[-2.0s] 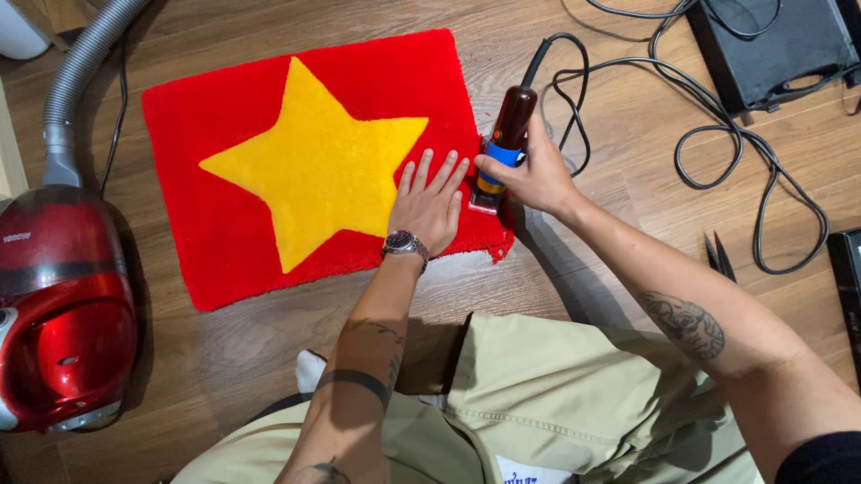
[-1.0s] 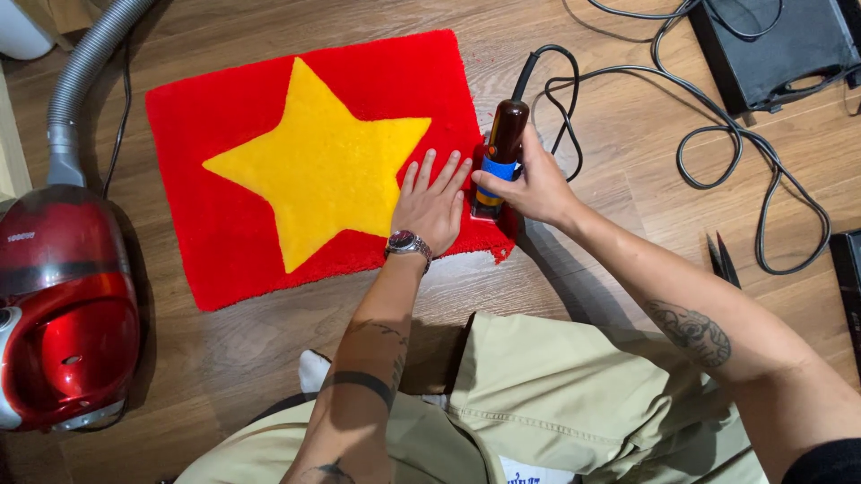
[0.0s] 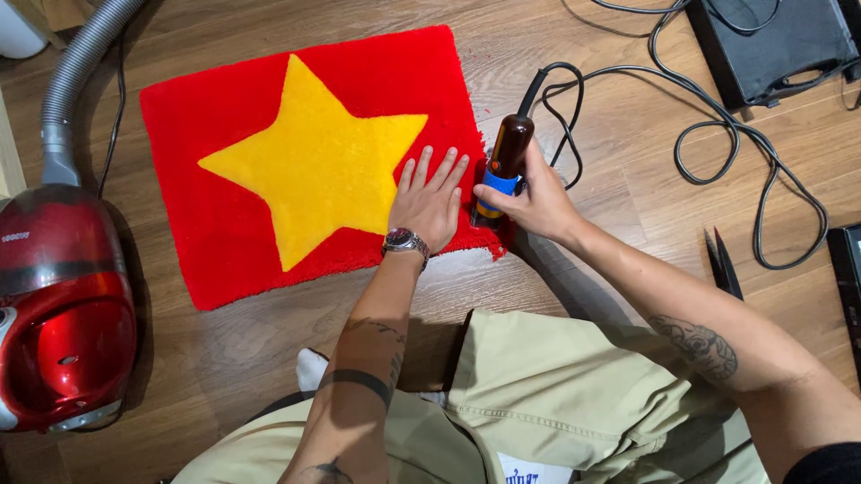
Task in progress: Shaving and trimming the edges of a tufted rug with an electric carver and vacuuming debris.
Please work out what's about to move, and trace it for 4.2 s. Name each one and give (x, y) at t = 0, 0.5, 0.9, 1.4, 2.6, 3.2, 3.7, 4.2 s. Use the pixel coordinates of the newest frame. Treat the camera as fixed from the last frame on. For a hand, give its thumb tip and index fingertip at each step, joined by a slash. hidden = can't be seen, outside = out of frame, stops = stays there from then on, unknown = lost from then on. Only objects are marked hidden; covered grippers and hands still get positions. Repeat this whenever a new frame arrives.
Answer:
electric carver with blue band: (502, 173) (499, 197) (512, 142) (499, 149) (568, 148) (556, 165) (568, 183) (568, 183)
left hand: (456, 191)/(466, 159) (455, 191)/(466, 159) (456, 189)/(464, 157) (449, 180)/(461, 156) (442, 171)/(461, 153) (452, 212)/(445, 183) (445, 233)/(448, 202) (396, 251)/(399, 226)
right hand: (472, 190)/(501, 140) (470, 210)/(501, 161) (481, 148)/(521, 110) (469, 156)/(506, 119) (583, 105)/(582, 120) (548, 141)/(575, 152) (516, 183)/(515, 156) (461, 228)/(456, 218)

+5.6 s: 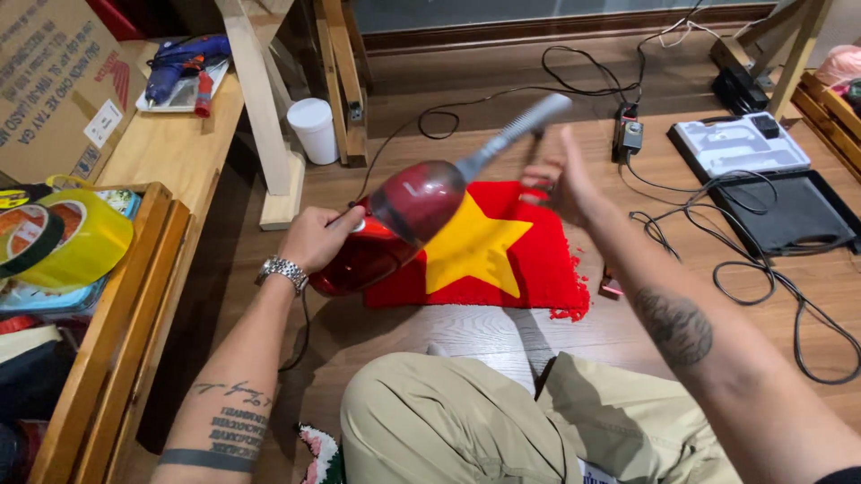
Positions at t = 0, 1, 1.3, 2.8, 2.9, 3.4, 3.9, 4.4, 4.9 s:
red handheld vacuum with grey hose: (385, 231) (453, 275) (439, 285) (457, 269) stops
left hand: (358, 213)/(339, 248) (453, 257)/(422, 252) (454, 250)/(424, 245) (462, 230)/(436, 244) stops
right hand: (567, 125)/(543, 155) (608, 286)/(609, 283) (588, 300)/(586, 292) (586, 207)/(593, 208) (570, 194)/(584, 196) (540, 215)/(553, 221) (542, 221)/(558, 222) (593, 203)/(602, 217) (610, 240)/(625, 253)

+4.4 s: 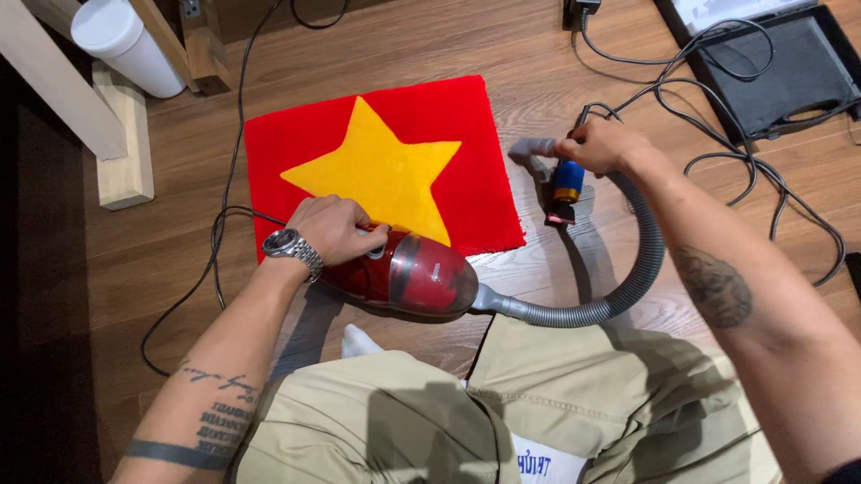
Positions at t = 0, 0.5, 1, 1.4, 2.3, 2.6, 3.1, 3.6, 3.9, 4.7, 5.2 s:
left hand: (384, 228)/(351, 251) (383, 227)/(351, 249) (383, 225)/(353, 247) (388, 223)/(357, 245) (383, 211)/(351, 238) (382, 212)/(351, 238) (381, 211)/(350, 237) (382, 217)/(352, 240) (381, 221)/(354, 241) (385, 232)/(351, 255) (385, 271)/(347, 276)
right hand: (558, 148)/(571, 163) (582, 199)/(601, 212) (578, 197)/(595, 204) (543, 82)/(548, 105) (530, 94)/(543, 114) (555, 126)/(565, 146) (559, 165)/(570, 182) (552, 155)/(561, 176) (580, 201)/(592, 222) (576, 230)/(598, 248) (575, 222)/(581, 231)

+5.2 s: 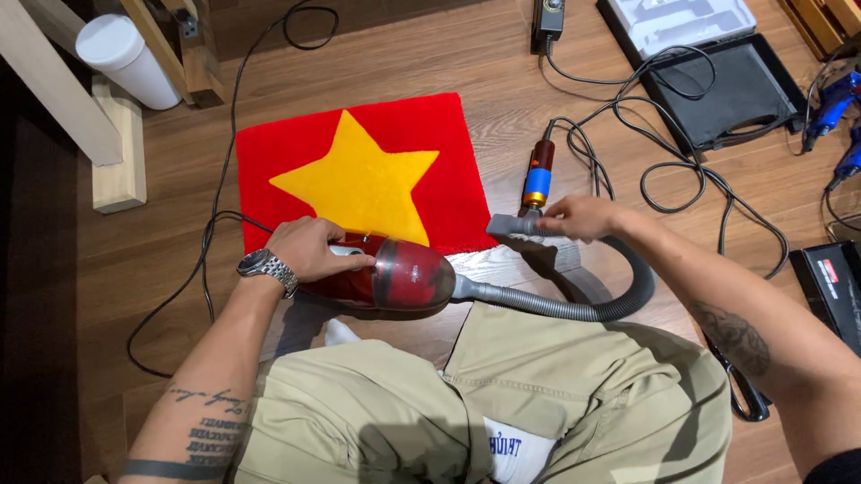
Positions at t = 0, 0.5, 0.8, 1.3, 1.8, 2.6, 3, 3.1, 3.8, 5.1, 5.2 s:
electric carver with blue band: (538, 181) (538, 181) (538, 181) (538, 181) (538, 181) (534, 171) (537, 161) (538, 161) (539, 164) (504, 141) (502, 141)
red handheld vacuum with grey hose: (373, 273) (372, 280) (339, 284) (199, 289) (187, 276) (196, 239) stops
left hand: (363, 263)/(328, 267) (360, 266)/(327, 275) (320, 280)/(293, 289) (157, 276)/(155, 313) (137, 264)/(137, 302) (347, 186)/(334, 168) (487, 242)/(477, 179) (481, 245)/(476, 188) (470, 248)/(483, 230) (435, 230)/(438, 214) (432, 230)/(435, 213)
right hand: (541, 223)/(548, 232) (548, 248)/(553, 246) (585, 184)/(587, 203) (587, 116)/(580, 128) (557, 136)/(553, 135) (523, 170)/(529, 172) (529, 149)/(533, 156) (531, 144)/(535, 153) (552, 131)/(540, 156) (496, 120)/(502, 136) (494, 119)/(500, 137)

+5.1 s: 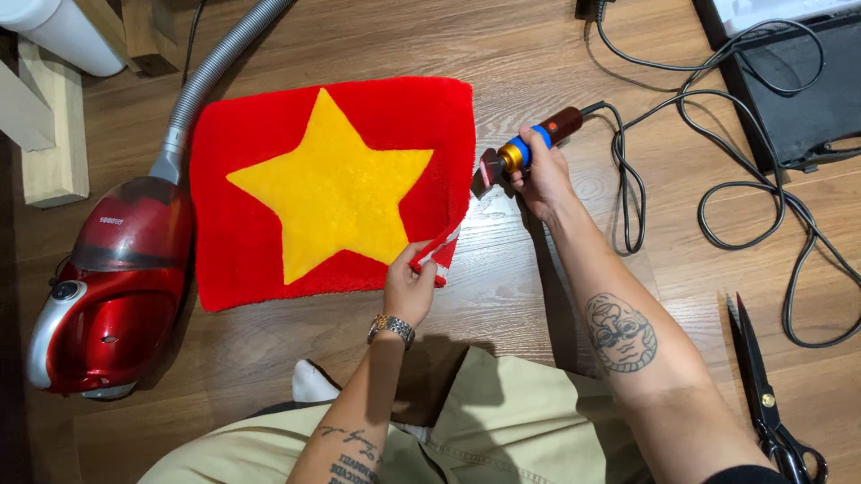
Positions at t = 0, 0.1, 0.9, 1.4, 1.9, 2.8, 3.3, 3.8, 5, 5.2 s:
electric carver with blue band: (530, 145) (527, 146) (520, 148) (517, 150) (521, 149) (517, 162) (520, 162) (520, 168) stops
right hand: (523, 124)/(529, 143) (520, 124)/(525, 144) (517, 133)/(515, 144) (512, 135)/(512, 147) (517, 134)/(517, 146) (510, 149)/(510, 161) (516, 146)/(518, 160) (508, 156)/(513, 168) (516, 148)/(522, 165) (519, 151)/(525, 169)

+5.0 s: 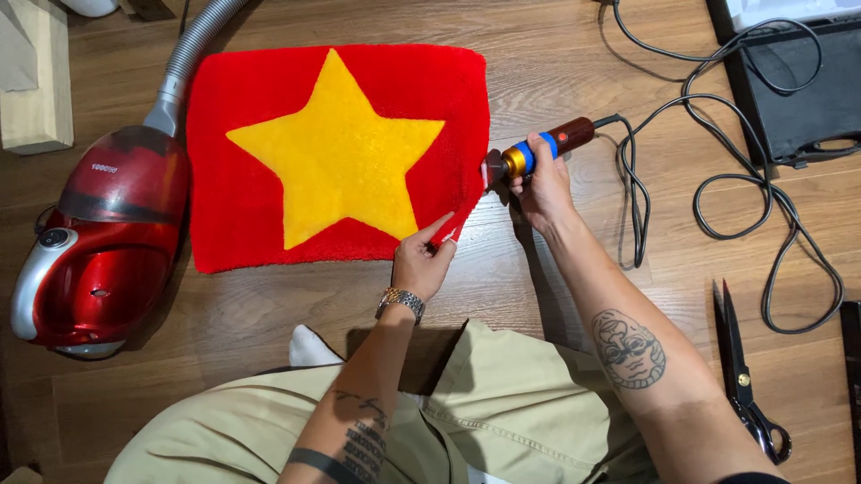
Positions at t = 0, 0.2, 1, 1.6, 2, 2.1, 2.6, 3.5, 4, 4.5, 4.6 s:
electric carver with blue band: (537, 151) (535, 153) (532, 162) (531, 163) (539, 156) (539, 155) (538, 163) stops
right hand: (531, 127)/(534, 145) (533, 130)/(535, 150) (532, 142)/(528, 162) (528, 143)/(527, 162) (535, 133)/(537, 152) (535, 133)/(537, 151) (532, 141)/(534, 160) (541, 146)/(541, 165) (540, 144)/(543, 163) stops

